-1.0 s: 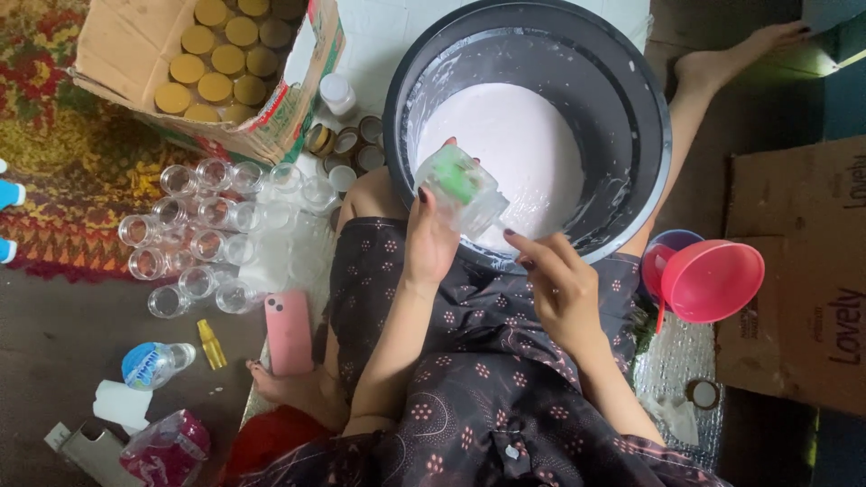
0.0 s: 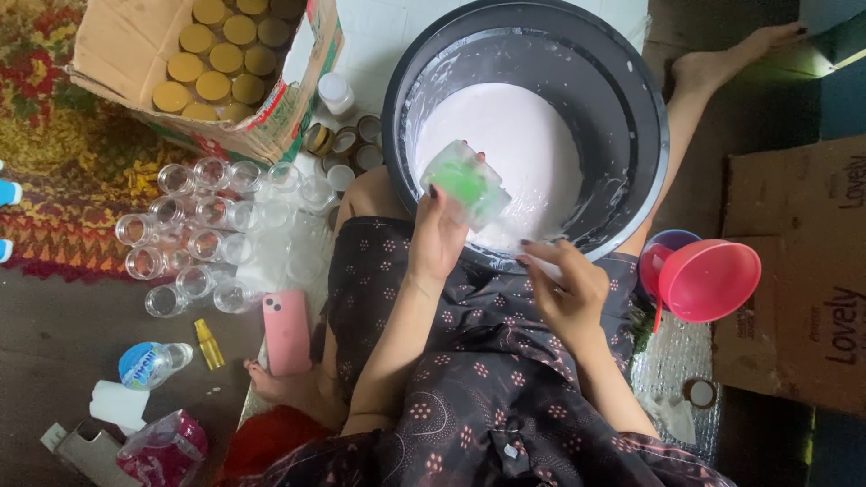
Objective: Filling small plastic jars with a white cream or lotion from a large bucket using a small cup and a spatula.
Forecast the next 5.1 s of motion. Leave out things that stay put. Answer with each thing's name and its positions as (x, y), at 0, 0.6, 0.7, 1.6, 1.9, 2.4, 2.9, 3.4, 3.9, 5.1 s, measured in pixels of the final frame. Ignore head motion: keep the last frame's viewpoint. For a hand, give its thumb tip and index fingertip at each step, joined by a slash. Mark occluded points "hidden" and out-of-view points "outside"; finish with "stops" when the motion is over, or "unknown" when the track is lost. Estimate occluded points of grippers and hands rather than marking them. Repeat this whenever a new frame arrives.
clear plastic jar: (465, 185) (475, 190) (475, 188) (463, 189) (461, 196) (458, 203) (460, 205) (475, 204) (459, 210) (460, 174)
green spatula with translucent handle: (506, 227) (516, 224) (506, 236) (498, 232) (507, 219) (484, 246) (500, 234) (515, 233) (484, 249) (501, 196)
left hand: (434, 175)/(457, 156) (437, 180)/(476, 155) (443, 177)/(471, 161) (432, 176)/(462, 157) (423, 203)/(454, 145) (452, 218)/(451, 162) (454, 216)/(456, 153) (465, 218)/(464, 151) (458, 224)/(456, 174) (449, 175)/(456, 149)
right hand: (526, 254)/(520, 248) (533, 244)/(530, 242) (516, 261)/(516, 253) (518, 254)/(503, 237) (530, 246)/(511, 224) (506, 258)/(487, 242) (520, 262)/(503, 235) (541, 238)/(530, 227) (514, 259)/(496, 254) (522, 212)/(512, 197)

